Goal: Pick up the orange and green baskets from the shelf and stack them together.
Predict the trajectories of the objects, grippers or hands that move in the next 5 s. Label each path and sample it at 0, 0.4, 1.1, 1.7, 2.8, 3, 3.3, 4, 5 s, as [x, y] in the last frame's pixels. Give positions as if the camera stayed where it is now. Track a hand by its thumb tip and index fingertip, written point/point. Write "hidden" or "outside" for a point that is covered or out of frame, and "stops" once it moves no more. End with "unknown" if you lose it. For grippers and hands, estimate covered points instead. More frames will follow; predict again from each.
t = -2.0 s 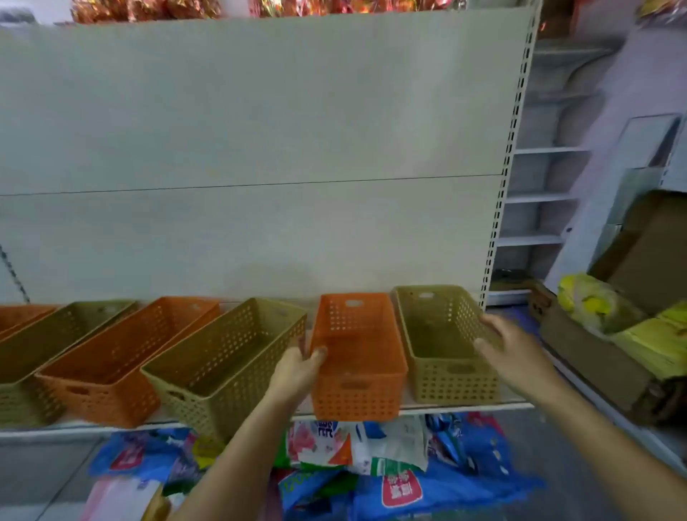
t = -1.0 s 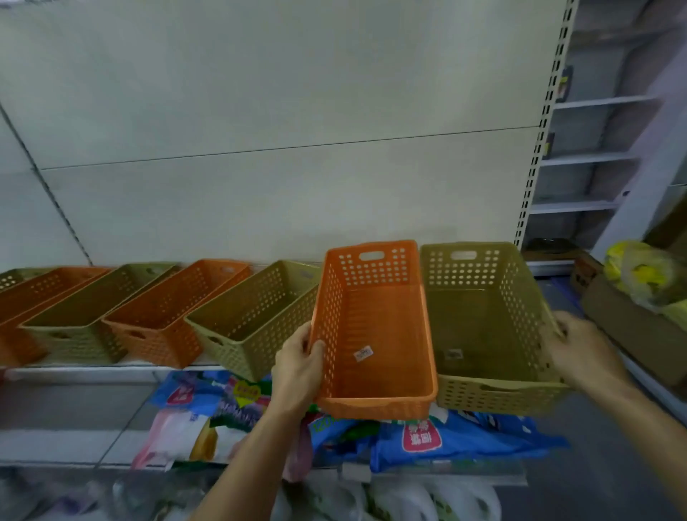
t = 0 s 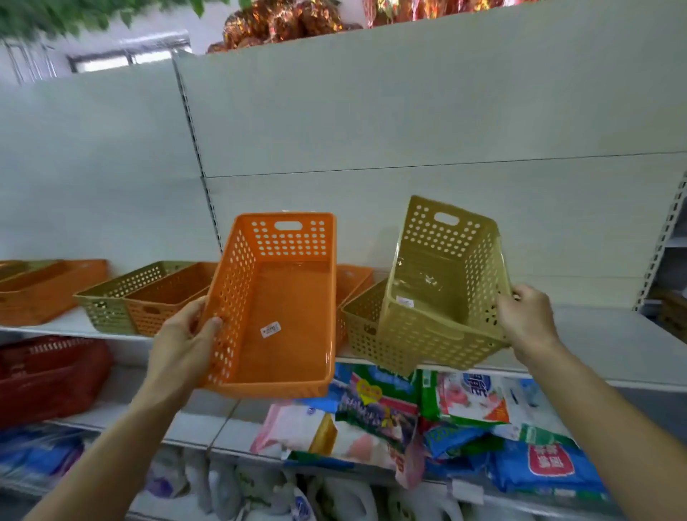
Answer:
orange perforated basket: [275, 304] [273, 240] [307, 250] [315, 263] [318, 303] stops
green perforated basket: [445, 281] [408, 265] [375, 273] [267, 258] stops
orange perforated basket: [172, 298] [172, 298] [172, 298] [172, 298] [192, 300] [195, 307] [213, 315] [201, 301] [297, 242]
green perforated basket: [247, 300] [247, 300] [247, 300] [247, 300] [247, 300] [263, 306] [250, 301] [260, 291] [420, 253]
left hand: [219, 320]/[227, 296] [230, 251]/[228, 239] [267, 245]/[272, 240] [277, 243]/[286, 249] [181, 286]/[178, 310] [176, 289]/[174, 307] [146, 290]/[148, 282] [141, 277]/[142, 283] [237, 239]/[243, 234]
right hand: [501, 300]/[494, 305] [451, 286]/[451, 284] [457, 301]/[461, 286] [445, 284]/[451, 268] [253, 296]/[268, 284] [269, 306]/[285, 289] [253, 297]/[245, 301] [248, 292]/[260, 279] [426, 269]/[429, 248]

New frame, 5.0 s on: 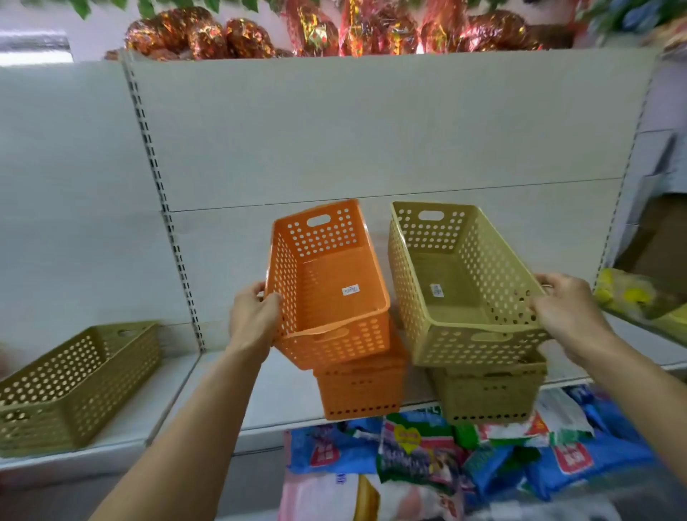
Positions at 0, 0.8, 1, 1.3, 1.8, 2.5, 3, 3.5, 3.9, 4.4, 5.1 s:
orange perforated basket: [327, 284] [355, 324] [358, 325] [347, 339] stops
green perforated basket: [464, 281] [476, 327] [466, 327] [456, 318] stops
orange perforated basket: outside outside outside outside outside outside outside outside outside outside [261, 300]
green perforated basket: [73, 385] [73, 385] [73, 385] [73, 385] [73, 385] [73, 385] [61, 391] [38, 396] [32, 406] [105, 416] [419, 358]
left hand: [274, 291]/[279, 284] [323, 321]/[320, 317] [331, 337]/[327, 334] [327, 414]/[317, 387] outside/[83, 491] outside outside outside outside outside [193, 321]/[203, 310]
right hand: [532, 302]/[518, 279] [531, 323]/[519, 311] [509, 333]/[502, 316] [422, 411]/[416, 376] [168, 503]/[173, 459] [43, 382]/[81, 363] [63, 379]/[78, 374] [34, 387]/[51, 379] [25, 408]/[43, 393] [112, 431]/[110, 414] [493, 380]/[478, 348]

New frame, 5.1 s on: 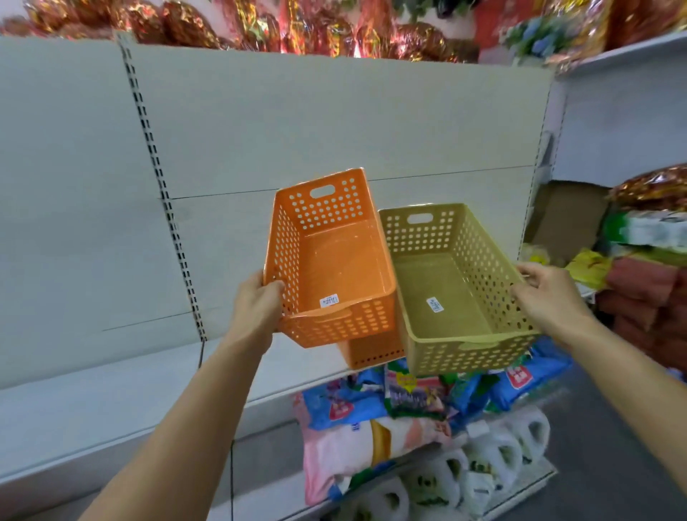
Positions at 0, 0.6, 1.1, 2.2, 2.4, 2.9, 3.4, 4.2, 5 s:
orange perforated basket: [330, 258] [354, 258] [360, 283] [371, 306] stops
green perforated basket: [453, 288] [480, 223] [461, 269] hidden hidden hidden hidden hidden [466, 289]
orange perforated basket: outside outside outside outside outside outside outside outside [75, 379]
green perforated basket: outside outside outside outside outside outside outside outside [128, 380]
left hand: [276, 279]/[283, 270] [337, 263]/[339, 259] [347, 283]/[349, 278] outside outside outside outside outside outside
right hand: [514, 287]/[497, 271] [520, 229]/[513, 221] [496, 258]/[485, 259] [208, 480]/[187, 457] outside outside outside outside [192, 368]/[184, 348]

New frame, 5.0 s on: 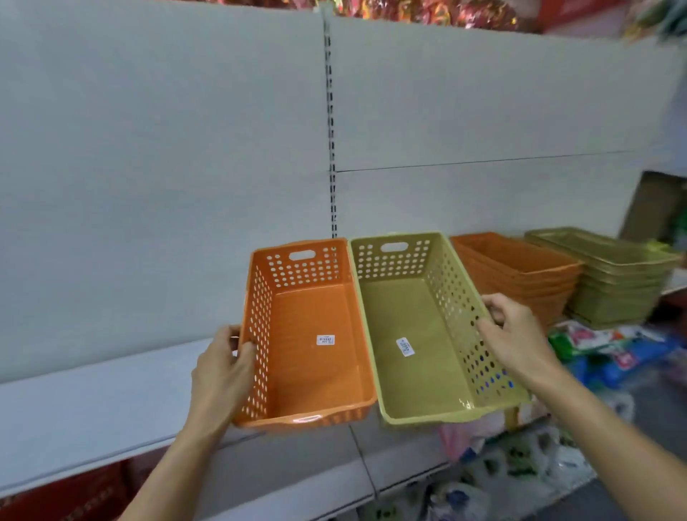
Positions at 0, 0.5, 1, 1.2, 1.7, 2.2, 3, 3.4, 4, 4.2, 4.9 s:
orange perforated basket: [526, 295] [526, 295] [526, 295] [526, 295] [526, 295] [526, 295] [571, 291] [543, 288] [537, 270] [563, 228] [607, 201]
green perforated basket: [610, 286] [610, 286] [610, 286] [610, 286] [610, 286] [610, 286] [636, 260] [638, 253] stops
orange perforated basket: [537, 314] [537, 314] [537, 314] [537, 314] [537, 314] [537, 314] [578, 309] [543, 307] [535, 291] [557, 252] [600, 221]
green perforated basket: [608, 307] [608, 307] [608, 307] [608, 307] [608, 307] [608, 307] [627, 284] stops
orange perforated basket: [523, 285] [523, 285] [523, 285] [523, 285] [523, 285] [523, 285] [580, 278] [550, 276] [543, 257] [570, 215] [612, 191]
green perforated basket: [610, 276] [610, 276] [610, 276] [610, 276] [610, 276] [610, 276] [636, 253] [642, 244] stops
orange perforated basket: [515, 261] [515, 261] [515, 261] [515, 261] [515, 261] [515, 261] [614, 258] [579, 255] [562, 237] [590, 197] [624, 177]
green perforated basket: [601, 251] [601, 251] [601, 251] [601, 251] [601, 251] [601, 251] [641, 244] [645, 235] stops
orange perforated basket: [307, 331] [469, 242] [535, 198] [524, 207] [512, 237] [508, 252] [559, 250] [543, 253] [544, 233] [571, 188] [614, 166]
green perforated basket: [432, 327] [614, 239] [662, 188] [658, 184] [636, 217] [639, 231] [658, 221] [656, 209] stops
left hand: [248, 335]/[250, 328] [428, 232]/[429, 228] [503, 191]/[503, 189] [504, 197]/[498, 195] [510, 224]/[495, 226] [516, 252]/[492, 242] [596, 254]/[559, 246] [517, 248]/[491, 245] [508, 229]/[480, 227] [525, 187]/[498, 185] [565, 168]/[544, 168]
right hand: [477, 319]/[464, 302] [665, 237]/[652, 224] outside outside [653, 208]/[646, 208] [641, 225]/[629, 216] [660, 250]/[639, 242] [621, 267]/[617, 254] [627, 251]/[616, 238] [670, 207]/[639, 206] outside/[680, 171]

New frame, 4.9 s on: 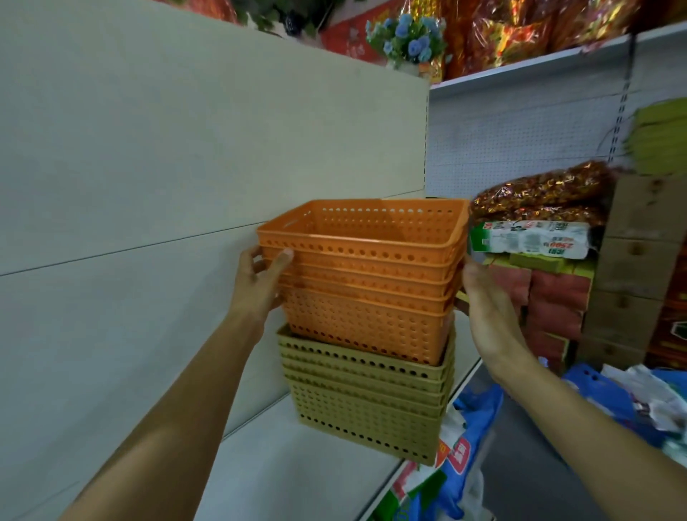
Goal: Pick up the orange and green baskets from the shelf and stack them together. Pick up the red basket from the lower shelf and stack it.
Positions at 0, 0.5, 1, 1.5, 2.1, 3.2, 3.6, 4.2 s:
orange perforated basket: [365, 297] [361, 336] [368, 330] [420, 317] [467, 275] [490, 264] [490, 264] hidden
green perforated basket: [363, 392] [363, 392] [382, 390] [438, 372] [473, 319] [489, 309] [489, 309] hidden
orange perforated basket: [365, 327] [363, 350] [364, 345] [415, 332] [460, 289] [478, 275] [478, 275] hidden
green perforated basket: [365, 421] [365, 421] [399, 417] [452, 393] [485, 333] [508, 325] [508, 325] hidden
orange perforated basket: [365, 281] [361, 324] [370, 318] [421, 305] [468, 266] [492, 255] [492, 255] hidden
green perforated basket: [363, 379] [363, 379] [381, 379] [437, 361] [473, 310] [486, 300] [486, 300] hidden
orange perforated basket: [365, 266] [361, 312] [369, 305] [418, 294] [466, 258] [493, 246] [493, 246] hidden
green perforated basket: [363, 367] [363, 367] [380, 367] [435, 350] [471, 302] [483, 293] [483, 293] hidden
orange perforated basket: [365, 233] [363, 280] [365, 277] [400, 267] [448, 239] [447, 233] [447, 233] hidden
green perforated basket: [363, 353] [363, 353] [378, 355] [430, 340] [468, 296] [476, 285] [476, 285] hidden
left hand: [288, 248]/[268, 244] [324, 308]/[292, 289] [456, 352]/[369, 284] [468, 329]/[408, 264] [492, 283]/[445, 232] [548, 330]/[506, 317] [619, 504]/[563, 511] unknown
right hand: [469, 263]/[440, 246] [448, 308]/[434, 300] [447, 321]/[439, 266] [464, 299]/[458, 268] [496, 276]/[508, 220] [551, 322]/[530, 302] [593, 456]/[554, 441] unknown

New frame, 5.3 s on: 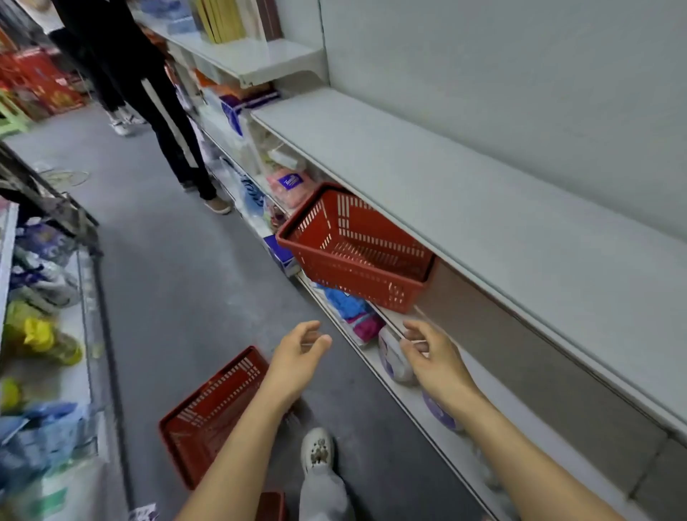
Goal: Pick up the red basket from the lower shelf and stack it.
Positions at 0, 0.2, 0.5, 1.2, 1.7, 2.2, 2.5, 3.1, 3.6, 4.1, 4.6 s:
red shopping basket: [360, 247] [360, 247] [367, 246] [338, 254] [301, 272] [252, 305] [209, 366] outside outside outside outside
left hand: [327, 337]/[322, 324] [307, 285]/[302, 274] [290, 222]/[282, 213] [258, 241]/[261, 221] [217, 273]/[221, 254] [153, 349]/[147, 322] [109, 469]/[91, 447] outside outside outside outside
right hand: [403, 342]/[398, 323] [380, 303]/[378, 290] [350, 269]/[351, 259] [347, 253]/[351, 241] [359, 268]/[363, 257] [319, 281]/[319, 268] [269, 313]/[267, 299] [204, 446]/[196, 432] [209, 498]/[196, 491] [229, 512]/[216, 502] [225, 498]/[212, 481]

